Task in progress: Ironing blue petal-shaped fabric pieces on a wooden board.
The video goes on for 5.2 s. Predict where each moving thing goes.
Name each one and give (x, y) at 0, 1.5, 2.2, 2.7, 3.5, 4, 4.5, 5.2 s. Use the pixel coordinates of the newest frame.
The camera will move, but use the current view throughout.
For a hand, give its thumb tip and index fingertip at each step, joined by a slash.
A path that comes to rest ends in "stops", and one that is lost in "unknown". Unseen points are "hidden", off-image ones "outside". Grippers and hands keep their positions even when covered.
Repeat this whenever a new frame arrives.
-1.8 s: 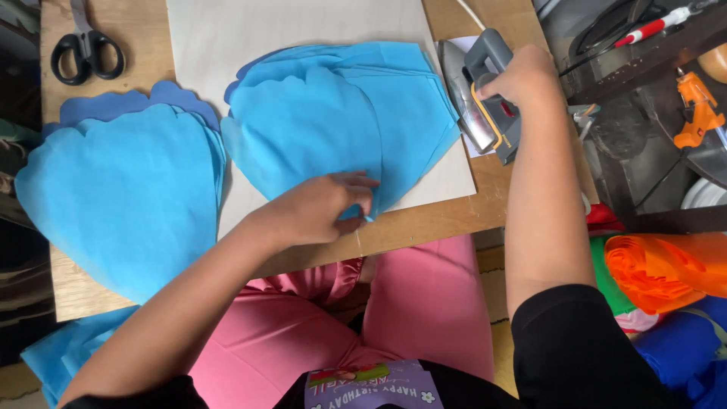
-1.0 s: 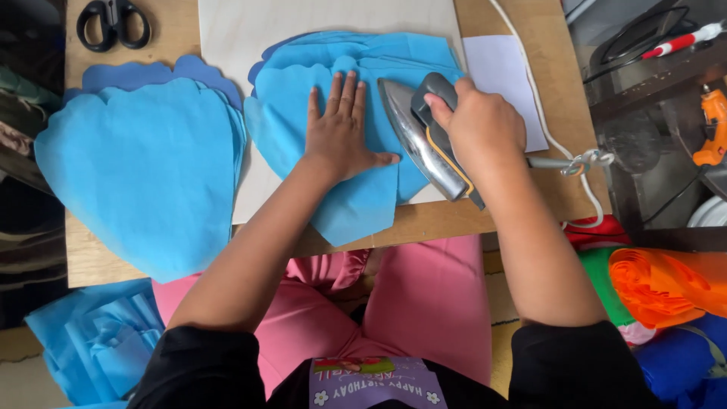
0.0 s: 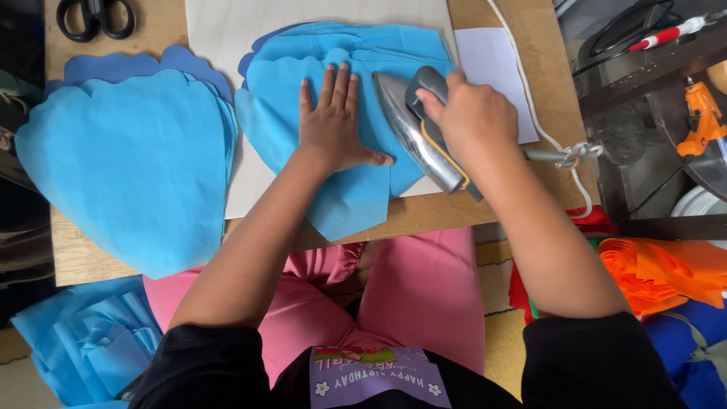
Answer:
gray electric iron: (426, 132) (502, 84) (501, 77) stops
light blue fabric petal: (320, 141) (320, 141) (320, 141) (309, 168) (132, 141) (136, 163) stops
left hand: (390, 165)/(352, 75) (393, 161)/(354, 72) (260, 178)/(293, 201) (252, 168)/(311, 162) (1, 102)/(25, 78) (31, 134)/(8, 80) (195, 164)/(178, 116) (236, 146)/(218, 96)
right hand: (423, 93)/(456, 94) (488, 61)/(526, 61) (348, 248)/(325, 193) (326, 263)/(318, 253) (197, 249)/(183, 237) (146, 274)/(138, 268) (354, 143)/(357, 122) (510, 32)/(535, 5)

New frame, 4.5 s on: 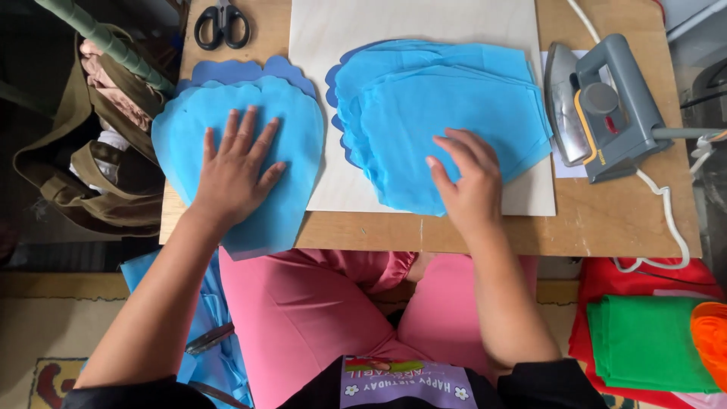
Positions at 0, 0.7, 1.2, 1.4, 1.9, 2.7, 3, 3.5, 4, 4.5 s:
gray electric iron: (600, 110) (600, 110) (595, 104) (591, 102) (579, 102) (571, 100) (569, 99) (585, 106) (668, 95) (543, 120)
light blue fabric petal: (241, 161) (237, 159) (237, 159) (237, 159) (232, 163) (247, 179) (234, 182) stops
left hand: (283, 163)/(276, 120) (319, 151)/(311, 105) (316, 152)/(290, 105) (243, 118)/(222, 65) (212, 126)/(176, 57) (216, 114)/(175, 92) (310, 155)/(277, 98) (283, 196)/(281, 134) (442, 172)/(404, 124) (443, 188)/(407, 118)
right hand: (428, 159)/(434, 139) (628, 53)/(665, 24) (581, 71)/(631, 40) (581, 72)/(633, 40) (570, 70)/(626, 35) (578, 67)/(632, 32) (573, 69)/(626, 35) (581, 73)/(635, 39) (656, 41)/(699, 62) (507, 77)/(550, 79)

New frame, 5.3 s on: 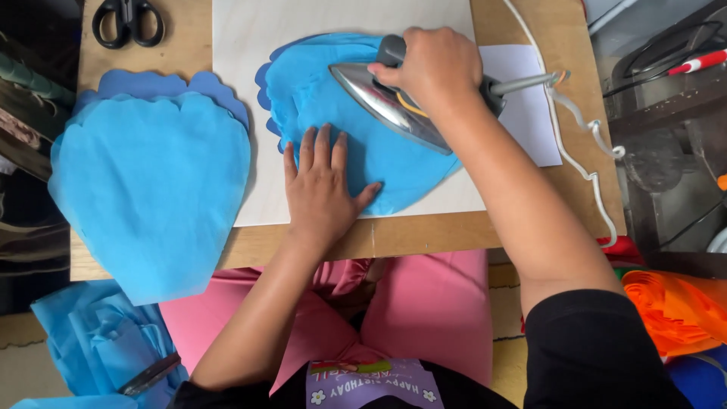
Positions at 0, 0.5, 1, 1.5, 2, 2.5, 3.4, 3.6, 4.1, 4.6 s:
gray electric iron: (411, 100) (435, 92) (522, 95) (379, 121) (378, 132) (383, 96) (411, 188) (440, 206) (538, 117) (552, 108)
light blue fabric petal: (381, 143) (381, 143) (381, 143) (381, 143) (381, 143) (381, 143) (381, 143) (381, 143) (381, 143) (405, 137)
left hand: (379, 181)/(339, 135) (382, 180)/(339, 135) (362, 165)/(329, 123) (335, 158)/(298, 123) (337, 160)/(292, 112) (335, 163)/(311, 125) (331, 93)/(327, 91) (319, 105)/(332, 91) (325, 101)/(317, 73) (335, 88)/(337, 75)
right hand: (373, 71)/(419, 55) (405, 69)/(441, 53) (502, 57)/(553, 51) (349, 87)/(393, 79) (351, 104)/(391, 97) (355, 64)/(396, 55) (384, 184)/(425, 170) (415, 209)/(453, 189) (529, 73)/(563, 79) (475, 67)/(478, 30)

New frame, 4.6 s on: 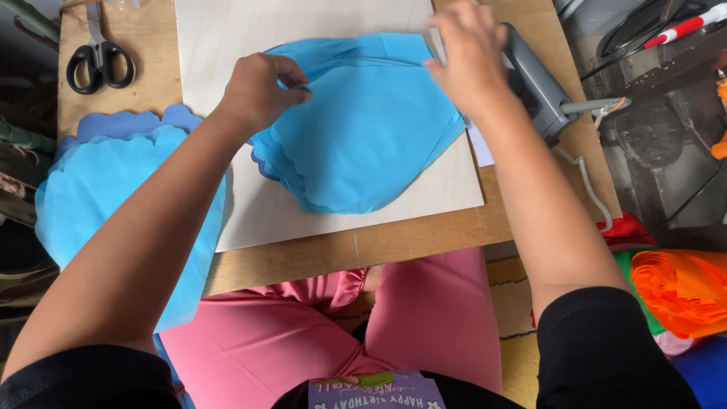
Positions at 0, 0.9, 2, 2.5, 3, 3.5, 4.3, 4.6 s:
gray electric iron: (523, 89) (523, 89) (523, 89) (523, 89) (495, 96) (364, 168) (347, 169) (351, 183)
light blue fabric petal: (366, 136) (388, 62) (384, 117) (354, 129) stops
left hand: (302, 99)/(301, 86) (261, 69)/(338, 85) (266, 48)/(319, 63) (300, 109)/(316, 94) (311, 107)/(323, 102) (287, 96)/(316, 92) (307, 106)/(318, 96) (307, 106)/(316, 96)
right hand: (436, 60)/(430, 24) (387, 35)/(392, 15) (414, 51)/(420, 40) (488, 55)/(532, 28) (489, 84)/(507, 57) (364, 131)/(409, 118) (354, 143)/(392, 132) (357, 159)/(395, 149)

